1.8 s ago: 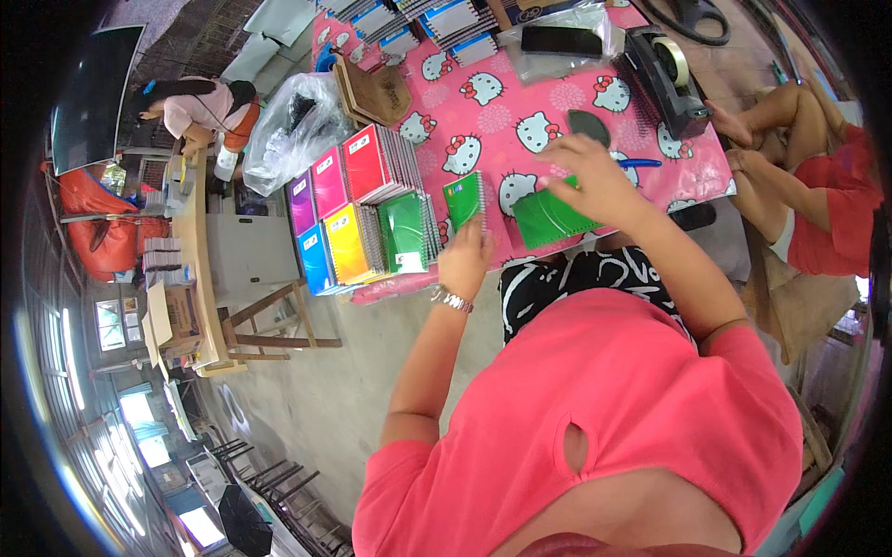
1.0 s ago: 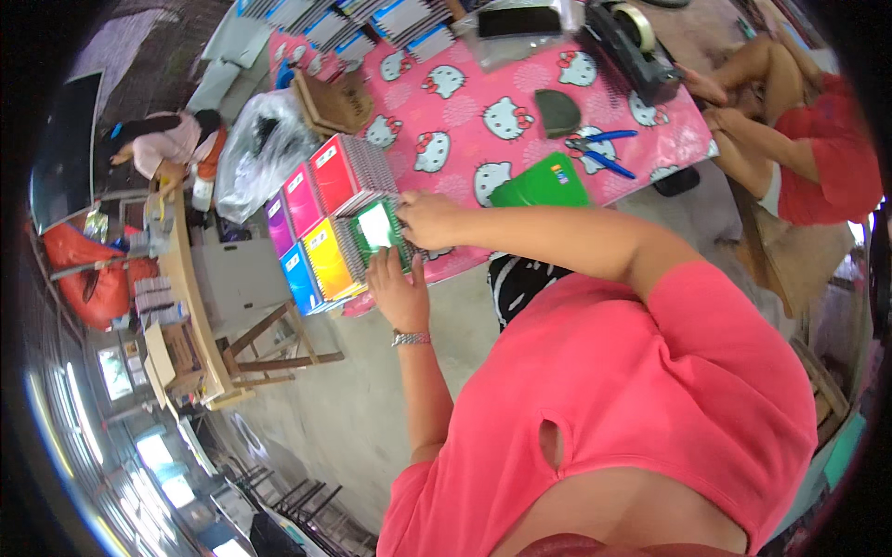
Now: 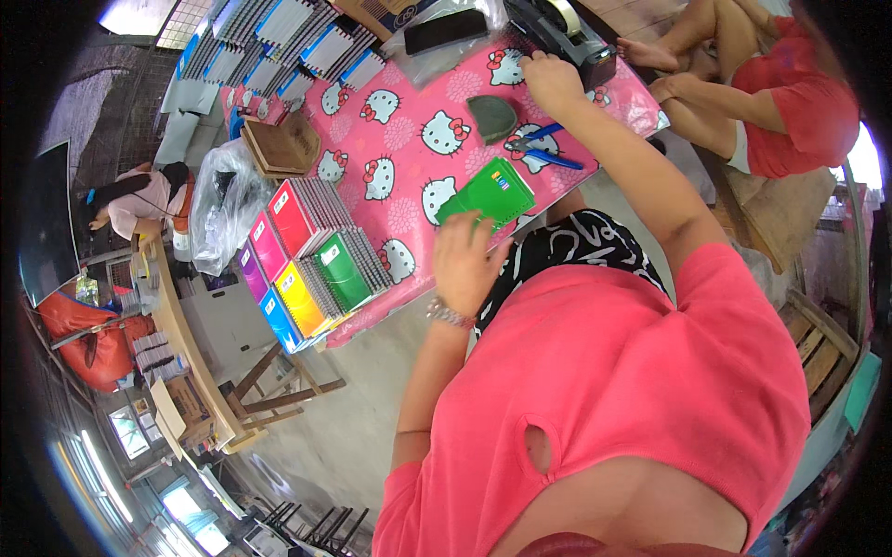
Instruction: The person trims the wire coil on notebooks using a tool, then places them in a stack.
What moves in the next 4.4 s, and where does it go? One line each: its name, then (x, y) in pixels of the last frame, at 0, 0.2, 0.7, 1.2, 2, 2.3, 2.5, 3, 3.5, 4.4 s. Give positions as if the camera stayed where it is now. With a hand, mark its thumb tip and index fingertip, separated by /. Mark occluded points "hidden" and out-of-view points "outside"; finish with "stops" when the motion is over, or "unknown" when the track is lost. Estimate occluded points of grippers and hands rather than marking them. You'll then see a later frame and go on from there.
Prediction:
green spiral notebook: (486, 196) (483, 196) (479, 203) (477, 203) (477, 201) (480, 205) (484, 208) (474, 218) stops
dark half-round rubber pad: (492, 118) (492, 118) (492, 118) (492, 118) (492, 118) (492, 118) (491, 129) (496, 191) (488, 173) (451, 188)
black wire coil: hidden (517, 64) (522, 184) (523, 203) (509, 202) (516, 203) (508, 207) (507, 213) (488, 210) (467, 213)
left hand: (492, 239)/(480, 218) (491, 235)/(492, 216) (475, 207)/(467, 196) (477, 206)/(466, 198) (489, 208)/(484, 190) (490, 214)/(485, 198) (491, 218)/(484, 202) (487, 222)/(467, 208) (487, 221)/(461, 206) (450, 220)/(437, 209)
right hand: (531, 73)/(532, 67) (537, 68)/(531, 58) (528, 188)/(511, 177) (524, 201)/(515, 196) (516, 207)/(500, 183) (491, 168)/(479, 156) (497, 145)/(485, 133) (512, 212)/(483, 205) (499, 206)/(473, 201) (462, 207)/(445, 203)

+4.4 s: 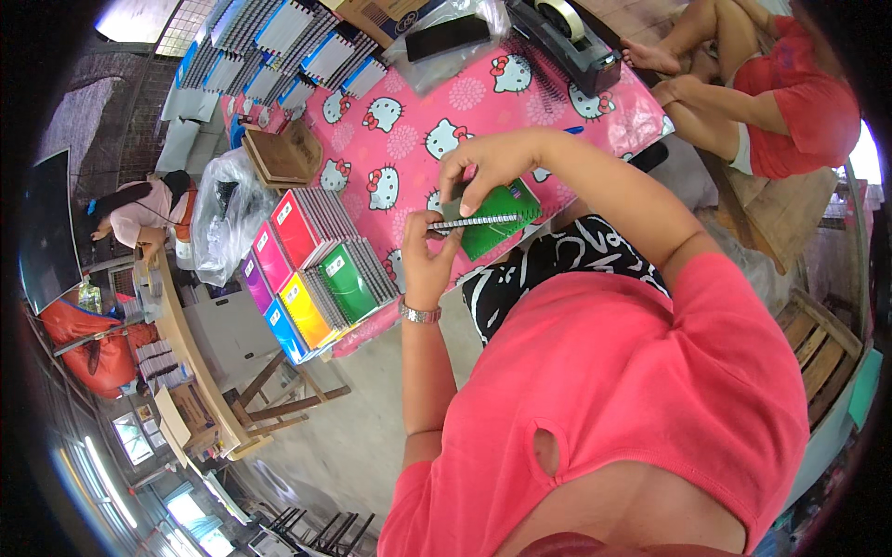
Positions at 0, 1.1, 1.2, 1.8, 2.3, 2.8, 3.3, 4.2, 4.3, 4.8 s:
green spiral notebook: (477, 228) (475, 201) (477, 197) (466, 195) (467, 247) (473, 230) (475, 229) (456, 243) (442, 253) (349, 282)
blue-handled pliers: (569, 132) (524, 197) (488, 240) (464, 258) (541, 261) (527, 268) (518, 274) (523, 256) (510, 217) (532, 140)
dark half-round rubber pad: (459, 198) (488, 130) stops
black wire coil: (474, 221) (455, 192) (456, 190) (453, 193) (474, 210) (496, 229) (498, 226) (480, 237) (468, 244) (366, 270)
left hand: (456, 229)/(444, 218) (433, 225)/(429, 214) (434, 226)/(429, 216) (437, 240)/(432, 226) (450, 208)/(449, 187) (447, 266)/(451, 272) (487, 264)/(495, 274) (484, 278)/(499, 276) (474, 284)/(488, 280) (373, 300)/(386, 290)
right hand: (469, 217)/(452, 213) (533, 214)/(527, 169) (502, 247)/(486, 201) (480, 270)/(464, 234) (549, 271)/(524, 254) (541, 278)/(527, 253) (540, 276)/(533, 253) (535, 278)/(538, 251) (527, 227)/(531, 202) (550, 142)/(547, 118)

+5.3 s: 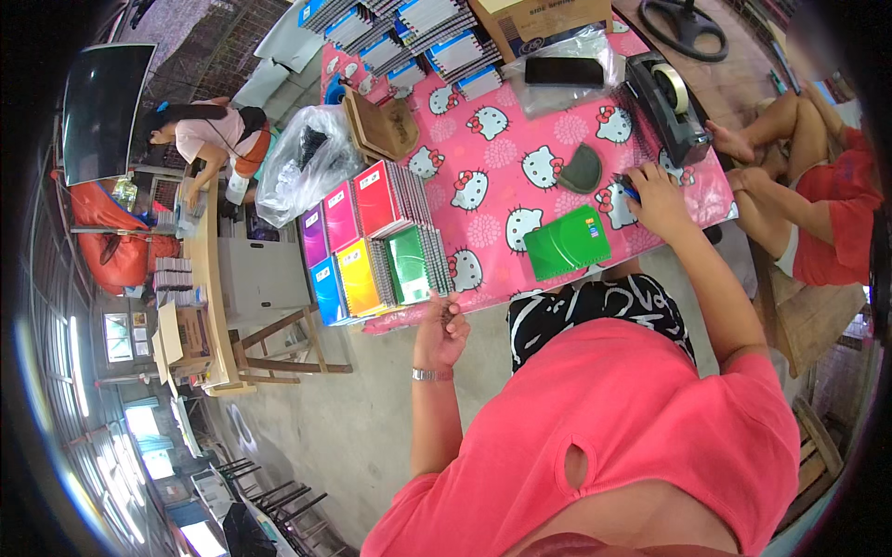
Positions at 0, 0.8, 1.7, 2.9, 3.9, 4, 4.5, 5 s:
blue-handled pliers: (629, 188) (663, 188) (663, 188) (663, 188) (663, 188) (663, 188) (663, 188) (632, 194)
dark half-round rubber pad: (580, 170) (580, 170) (580, 170) (580, 165) (596, 226) (586, 212) (562, 218) (591, 163)
black wire coil: hidden hidden (597, 236) (610, 245) (582, 248) (572, 244) (560, 240) (547, 217)
left hand: (430, 293)/(451, 295) (582, 273)/(580, 253) (559, 239)/(551, 225) (573, 246)/(570, 231) (569, 255)/(556, 235) (562, 252)/(550, 232) (540, 246)/(531, 231) (517, 238)/(515, 228)
right hand: (632, 200)/(632, 174) (628, 124)/(629, 120) (590, 233)/(584, 222) (577, 197)/(573, 182) (603, 233)/(577, 230) (588, 238)/(574, 216) (568, 228)/(545, 221) (620, 209)/(623, 171)

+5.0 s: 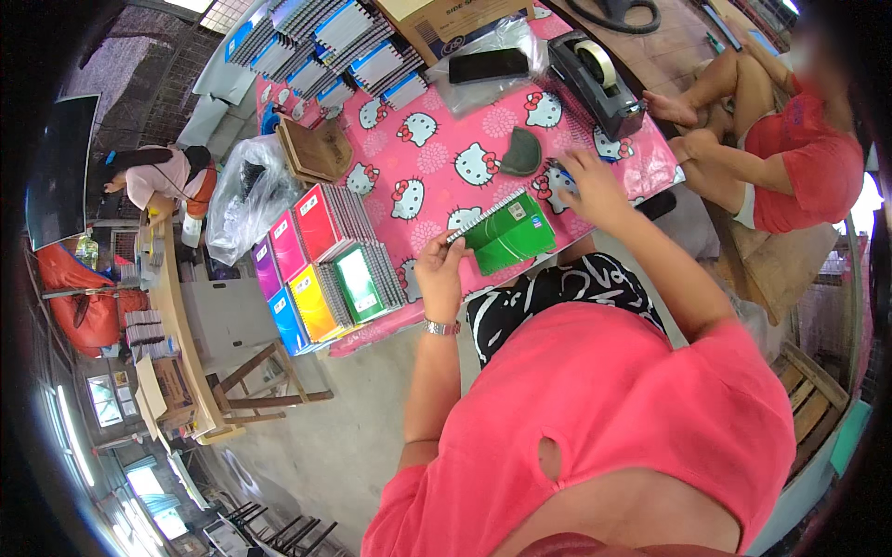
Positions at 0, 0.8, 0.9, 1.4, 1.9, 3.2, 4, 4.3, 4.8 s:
green spiral notebook: (502, 231) (500, 214) (500, 211) (493, 218) (490, 264) (489, 248) (375, 274) (364, 290) (359, 289)
blue-handled pliers: (566, 177) (506, 255) (492, 258) (498, 264) (570, 218) (537, 286) (565, 181) (558, 186) (553, 190)
black wire coil: (486, 214) (484, 210) (485, 211) (486, 212) (499, 253) (512, 246) (400, 261) (380, 280) hidden
left hand: (460, 240)/(456, 231) (469, 247)/(462, 237) (469, 250)/(463, 244) (470, 250)/(466, 241) (472, 226)/(482, 212) (503, 281)/(517, 286) (417, 300)/(432, 293) (392, 319)/(408, 321) (335, 264)/(324, 236)
right hand: (561, 193)/(558, 155) (517, 264)/(507, 227) (503, 276)/(490, 241) (499, 271)/(492, 254) (578, 188)/(554, 195) (552, 297)/(542, 271) (569, 195)/(566, 168) (565, 196)/(563, 164) (558, 198)/(556, 165)

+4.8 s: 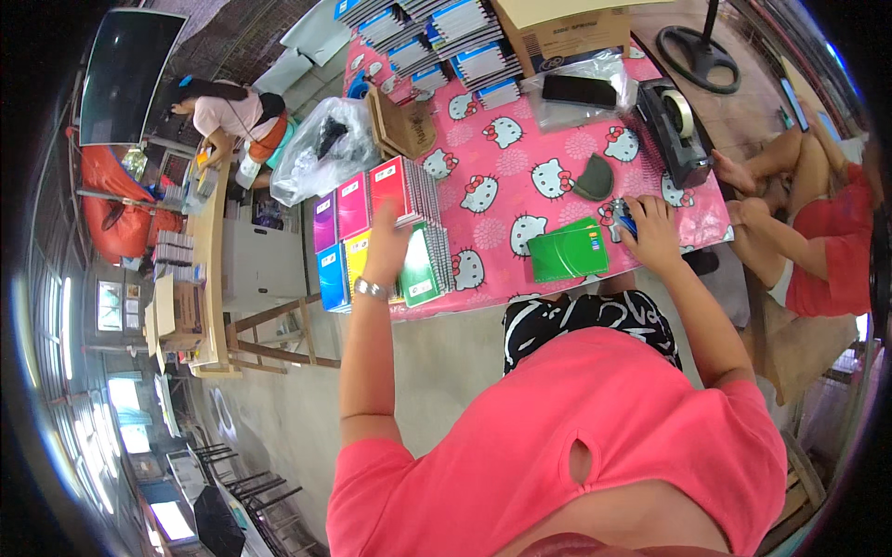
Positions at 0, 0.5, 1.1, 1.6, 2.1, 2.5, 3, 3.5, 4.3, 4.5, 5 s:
blue-handled pliers: (624, 220) (633, 219) (633, 211) (627, 185) (626, 177) (632, 180) (634, 199) (642, 203) (666, 206) stops
black wire coil: hidden hidden hidden hidden hidden hidden hidden hidden hidden (654, 127) (624, 240)
left hand: (405, 227)/(403, 198) (417, 259)/(428, 251) (379, 206)/(371, 199) (349, 155)/(347, 155) (338, 168)/(333, 164) (308, 144)/(302, 141) (361, 186)/(355, 177) (417, 245)/(415, 234) (563, 285)/(566, 264) (576, 279)/(586, 263) (575, 253)/(570, 240)
right hand: (624, 229)/(631, 199) (628, 231)/(636, 200) (632, 231)/(640, 200) (631, 238)/(638, 204) (626, 237)/(634, 203) (630, 236)/(638, 203) (631, 232)/(640, 201) (633, 227)/(639, 198) (644, 150)/(645, 148) (658, 148)/(657, 139) (615, 251)/(609, 234)

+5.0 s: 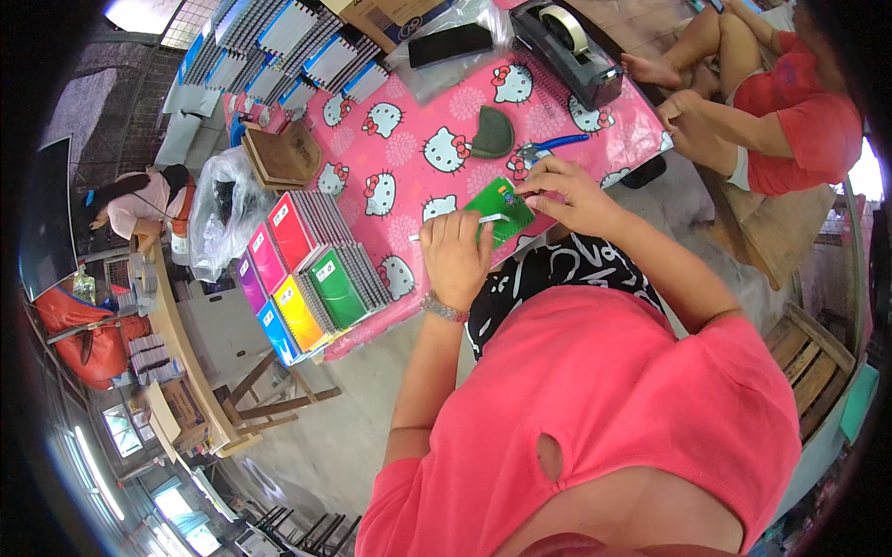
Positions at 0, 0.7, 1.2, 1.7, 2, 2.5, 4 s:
blue-handled pliers: (549, 148) (549, 148) (549, 148) (549, 148) (549, 148) (549, 148) (445, 267)
dark half-round rubber pad: (492, 132) (492, 132) (490, 144) (505, 199) (492, 211) (471, 199) (489, 146)
black wire coil: (537, 194) (525, 216) (518, 223) (507, 228) (510, 229) (483, 222) (460, 198)
left hand: (489, 228)/(478, 216) (501, 230)/(495, 213) (501, 233)/(489, 219) (493, 239)/(474, 223) (495, 237)/(471, 222) (459, 236)/(445, 225) (438, 236)/(431, 222)
right hand: (531, 209)/(518, 194) (522, 227)/(511, 205) (497, 166)/(481, 144) (527, 212)/(488, 210) (514, 228)/(485, 223) (489, 221)/(463, 208) (481, 271)/(458, 236)

